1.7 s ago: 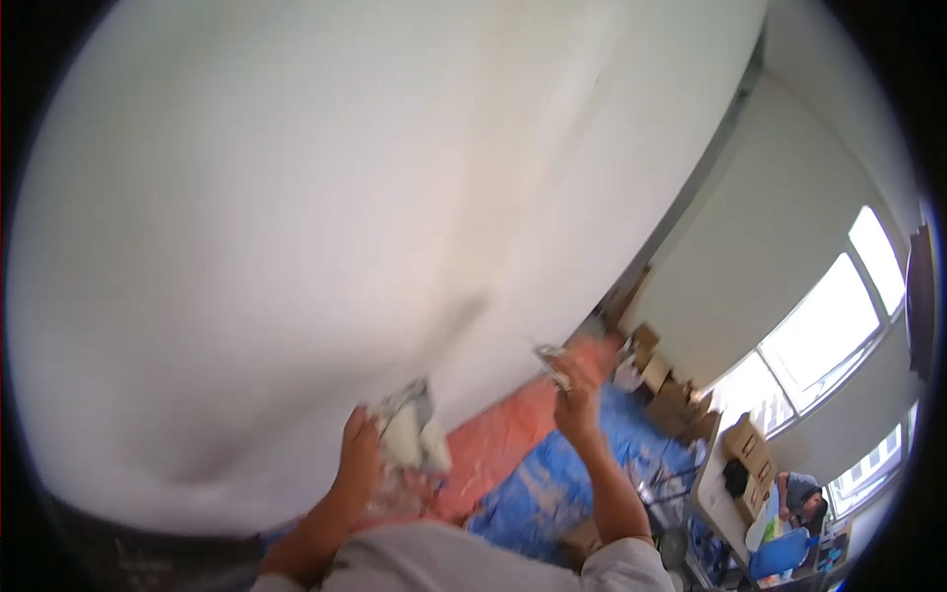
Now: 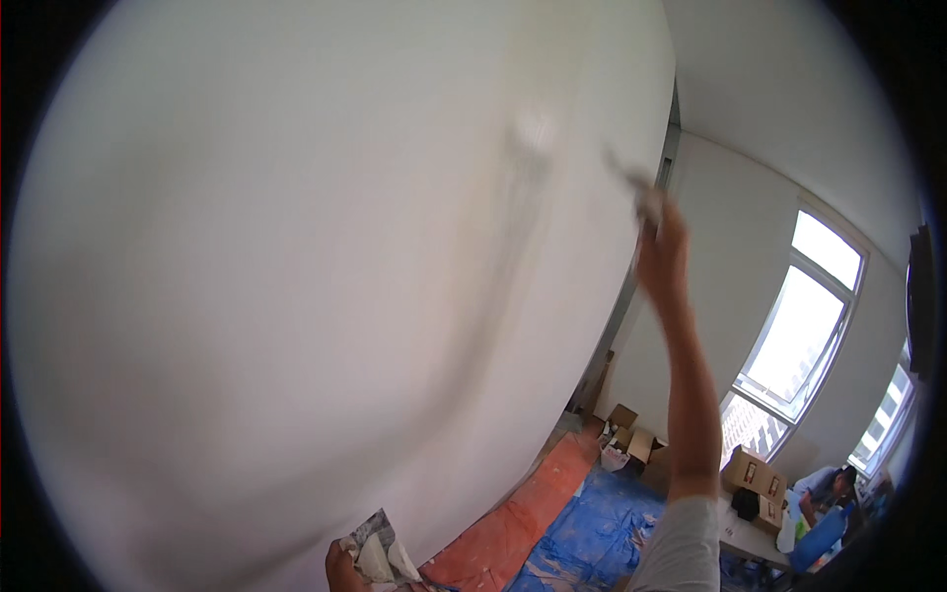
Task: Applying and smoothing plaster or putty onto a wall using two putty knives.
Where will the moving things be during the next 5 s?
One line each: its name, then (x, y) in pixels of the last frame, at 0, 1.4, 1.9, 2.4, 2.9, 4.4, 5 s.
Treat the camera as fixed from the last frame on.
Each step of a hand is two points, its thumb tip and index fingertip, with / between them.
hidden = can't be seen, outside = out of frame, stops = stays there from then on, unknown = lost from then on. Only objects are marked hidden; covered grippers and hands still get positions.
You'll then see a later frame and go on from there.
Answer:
wide metal putty blade with a mound of putty: (382, 551) (377, 557) (376, 550) (363, 551) (366, 556) (382, 550) (385, 551)
putty-smeared metal scraper: (629, 178) (445, 446) (502, 499) (613, 22) (523, 159) (534, 324) (530, 264)
left hand: (350, 547)/(359, 541) (348, 553)/(357, 544) (348, 551)/(355, 540) (357, 567)/(358, 544) (352, 567)/(354, 541) (361, 551)/(368, 547) (355, 550)/(361, 544)
right hand: (640, 211)/(638, 187) (469, 470)/(456, 449) (514, 511)/(493, 494) (625, 30)/(624, 13) (549, 208)/(532, 166) (564, 361)/(539, 339) (568, 289)/(550, 269)

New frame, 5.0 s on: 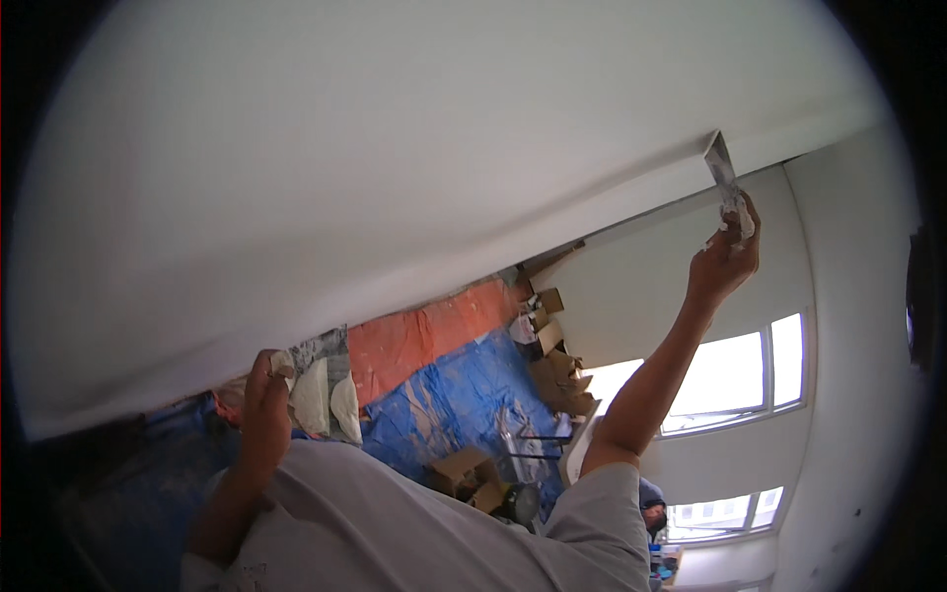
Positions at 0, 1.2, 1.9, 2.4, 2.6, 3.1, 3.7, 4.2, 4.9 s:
wide metal putty blade with a mound of putty: (323, 385) (323, 382) (324, 385) (323, 383) (324, 385) (321, 390) (314, 386) (331, 374) (303, 386)
putty-smeared metal scraper: (722, 166) (799, 143) (841, 116) (745, 192) (594, 220) (500, 200) (519, 213) (439, 378) (360, 426)
left hand: (283, 375)/(292, 362) (284, 371)/(295, 362) (284, 376)/(296, 366) (283, 377)/(297, 368) (280, 375)/(295, 368) (288, 385)/(297, 377) (285, 392)/(285, 389) (292, 366)/(307, 359) (292, 348)/(307, 351)
right hand: (734, 224)/(737, 192) (807, 183)/(809, 164) (852, 148)/(850, 137) (748, 229)/(755, 199) (606, 263)/(608, 232) (497, 240)/(501, 205) (531, 256)/(534, 221) (446, 408)/(440, 395) (388, 470)/(360, 446)

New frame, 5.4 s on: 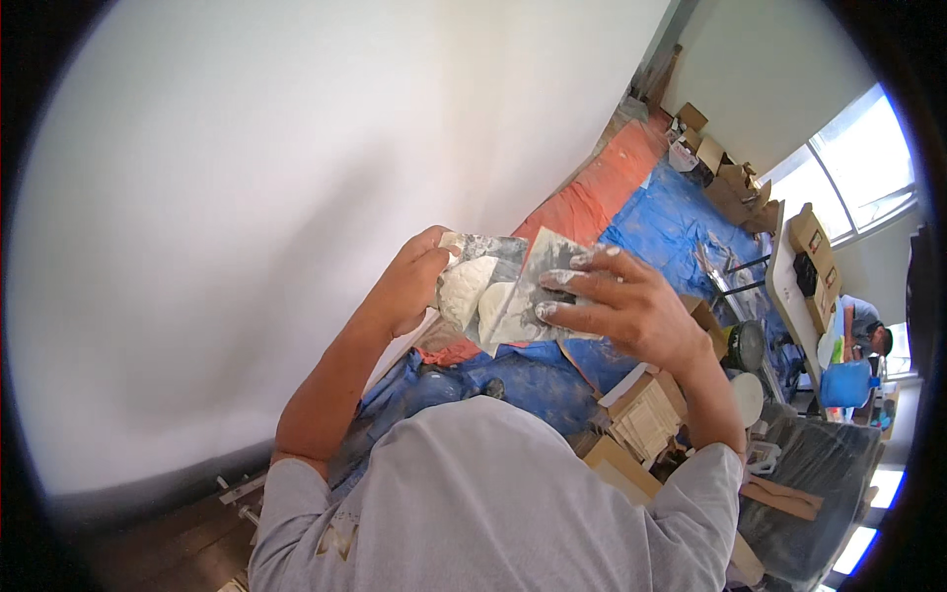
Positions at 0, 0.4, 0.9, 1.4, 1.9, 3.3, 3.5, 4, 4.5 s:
wide metal putty blade with a mound of putty: (476, 281) (468, 253) (375, 247) (389, 261) (393, 255) (392, 254) (389, 256) (389, 257) (397, 252)
putty-smeared metal scraper: (543, 289) (540, 288) (500, 227) (489, 212) (510, 214) (530, 156) (509, 197) (486, 206) (504, 127)
left hand: (455, 250)/(469, 250) (432, 249)/(449, 229) (350, 226)/(367, 217) (369, 233)/(382, 230) (373, 228)/(388, 229) (370, 229)/(385, 227) (367, 233)/(382, 231) (366, 235)/(380, 235) (378, 227)/(391, 227)
right hand: (586, 326)/(549, 309) (574, 319)/(544, 305) (512, 229)/(506, 225) (498, 208)/(492, 215) (510, 210)/(514, 216) (551, 158)/(541, 151) (525, 199)/(515, 196) (490, 198)/(484, 201) (517, 108)/(505, 113)

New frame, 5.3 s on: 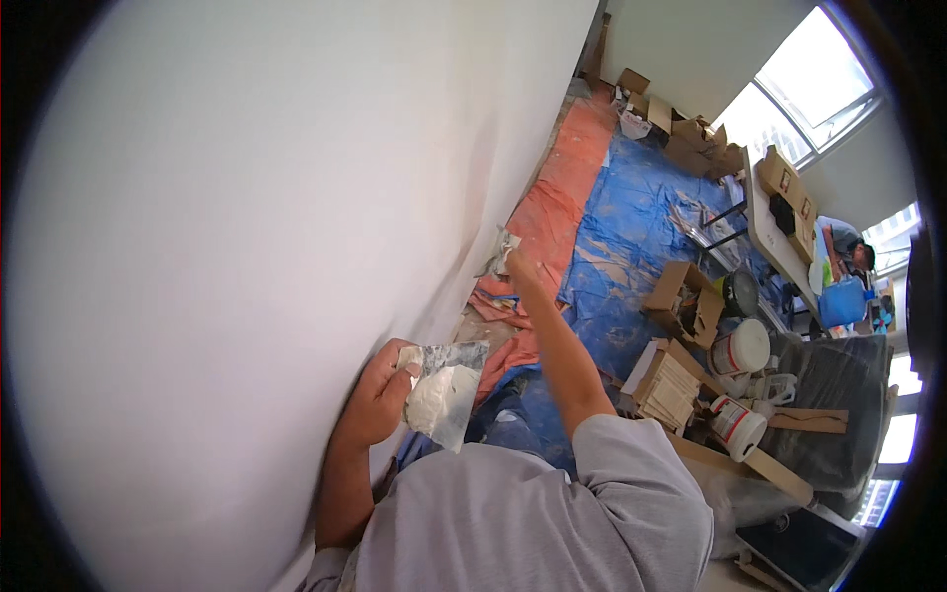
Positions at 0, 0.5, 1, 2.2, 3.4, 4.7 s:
wide metal putty blade with a mound of putty: (442, 389) (439, 393) (438, 394) (463, 388) (517, 336) (454, 371)
putty-smeared metal scraper: (500, 253) (475, 180) (537, 154) (547, 56) (581, 335) (500, 284)
left hand: (411, 369)/(426, 363) (408, 376)/(420, 367) (406, 375)/(419, 366) (424, 361)/(439, 356) (493, 303)/(509, 300) (424, 348)/(438, 343)
right hand: (502, 244)/(495, 246) (489, 167)/(487, 171) (537, 177)/(532, 163) (533, 34)/(522, 32) (618, 348)/(596, 338) (510, 279)/(503, 276)

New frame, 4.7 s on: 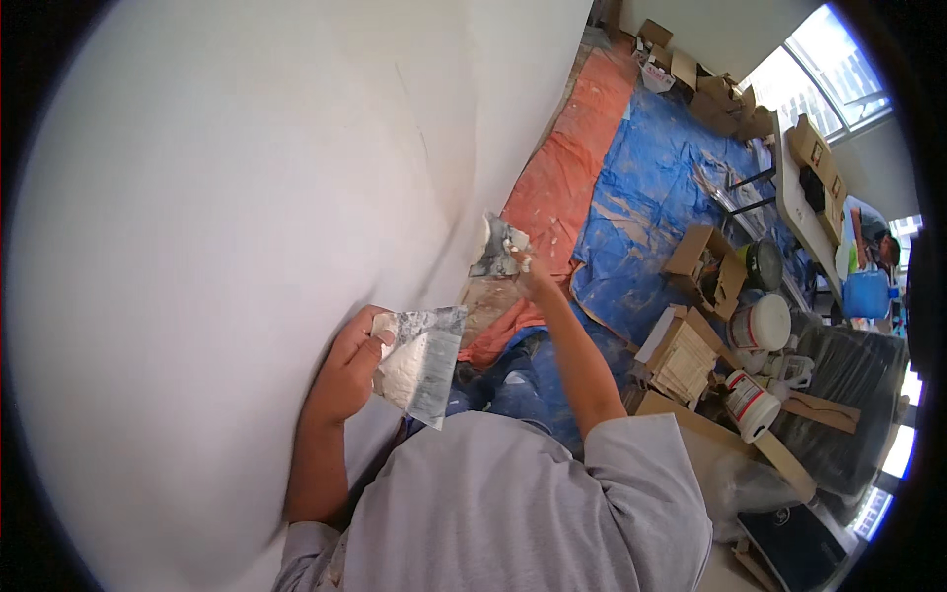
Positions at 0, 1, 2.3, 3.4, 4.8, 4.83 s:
wide metal putty blade with a mound of putty: (419, 360) (435, 358) (426, 356) (425, 361) (401, 367) (404, 365)
putty-smeared metal scraper: (500, 247) (497, 236) outside (470, 179) (455, 238) (457, 234)
left hand: (386, 335)/(403, 328) (386, 338)/(405, 330) (389, 327)/(408, 320) (393, 333)/(408, 331) (377, 343)/(391, 336) (370, 348)/(383, 340)
right hand: (510, 243)/(504, 239) (492, 222)/(482, 226) unknown

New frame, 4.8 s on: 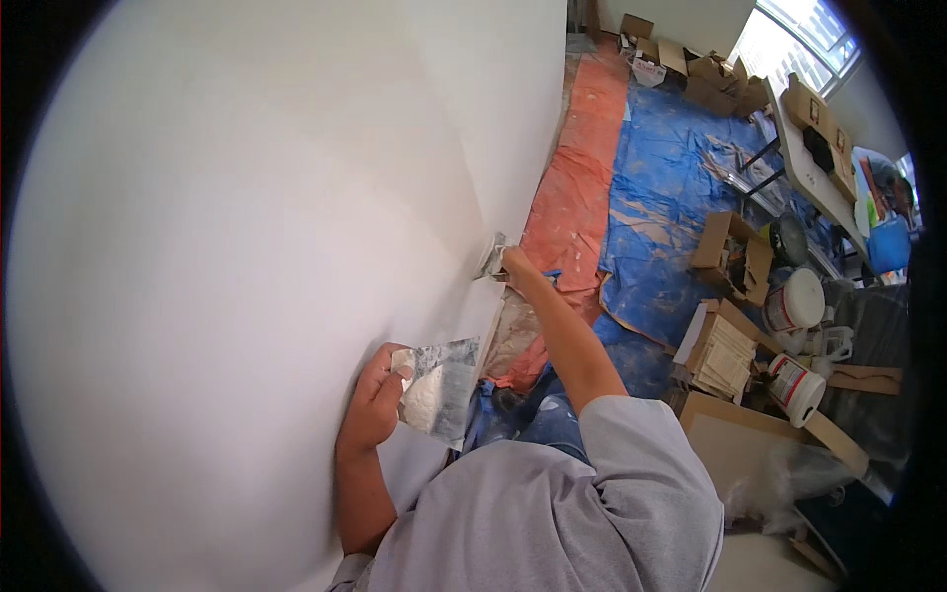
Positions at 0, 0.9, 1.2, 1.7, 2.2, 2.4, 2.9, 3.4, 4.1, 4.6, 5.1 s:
wide metal putty blade with a mound of putty: (438, 388) (451, 379) (456, 377) (461, 381) (436, 383) (457, 376) (461, 372) (452, 376) (442, 385) (454, 376) (460, 378)
putty-smeared metal scraper: (493, 258) outside outside (530, 253) (469, 207) (481, 138) hidden (527, 144) (465, 233) outside hidden
left hand: (405, 373)/(417, 365) (418, 357)/(431, 352) (424, 355)/(437, 347) (429, 359)/(443, 352) (405, 365)/(417, 359) (425, 357)/(438, 351) (426, 351)/(439, 348) (423, 351)/(437, 347) (409, 363)/(423, 357) (421, 350)/(438, 347) (426, 352)/(444, 346)
right hand: (493, 248)/(487, 249) outside unknown

